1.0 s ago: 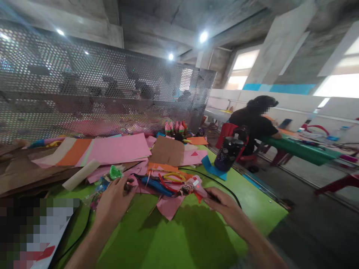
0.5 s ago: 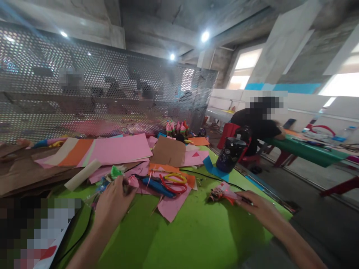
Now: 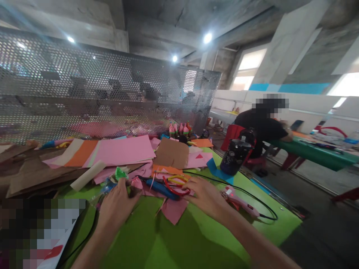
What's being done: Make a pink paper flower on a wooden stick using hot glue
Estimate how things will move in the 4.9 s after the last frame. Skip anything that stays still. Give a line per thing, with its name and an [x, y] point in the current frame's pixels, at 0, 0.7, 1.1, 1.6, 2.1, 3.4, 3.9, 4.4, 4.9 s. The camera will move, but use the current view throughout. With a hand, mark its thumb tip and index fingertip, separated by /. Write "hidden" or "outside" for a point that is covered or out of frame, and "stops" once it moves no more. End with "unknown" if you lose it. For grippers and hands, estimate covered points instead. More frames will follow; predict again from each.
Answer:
pink paper flower: [136, 183] [135, 183] [134, 183] [136, 175] [144, 175] [141, 188] stops
left hand: [138, 189]/[130, 189] [137, 189]/[130, 189] [136, 191]/[130, 188] [137, 186]/[135, 179] [150, 188]/[147, 181] [127, 185]/[122, 193] [114, 179]/[115, 176] [113, 180]/[115, 177] [141, 172]/[144, 168]
right hand: [184, 195]/[182, 192] [183, 181]/[182, 181] [183, 177]/[182, 183] [177, 216]/[166, 209] [155, 181]/[155, 184] [167, 184]/[164, 187] stops

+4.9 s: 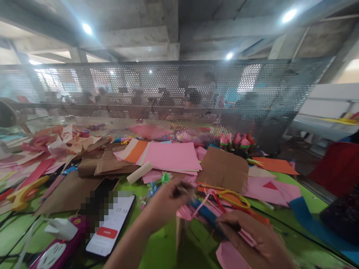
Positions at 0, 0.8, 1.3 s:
small bag of green pieces: [165, 179] [169, 175] [204, 201]
left hand: [187, 191]/[190, 187] [167, 180]/[168, 173] [205, 207]/[208, 204]
right hand: [221, 225]/[216, 226] [221, 225]/[217, 228] [221, 220]/[218, 204]

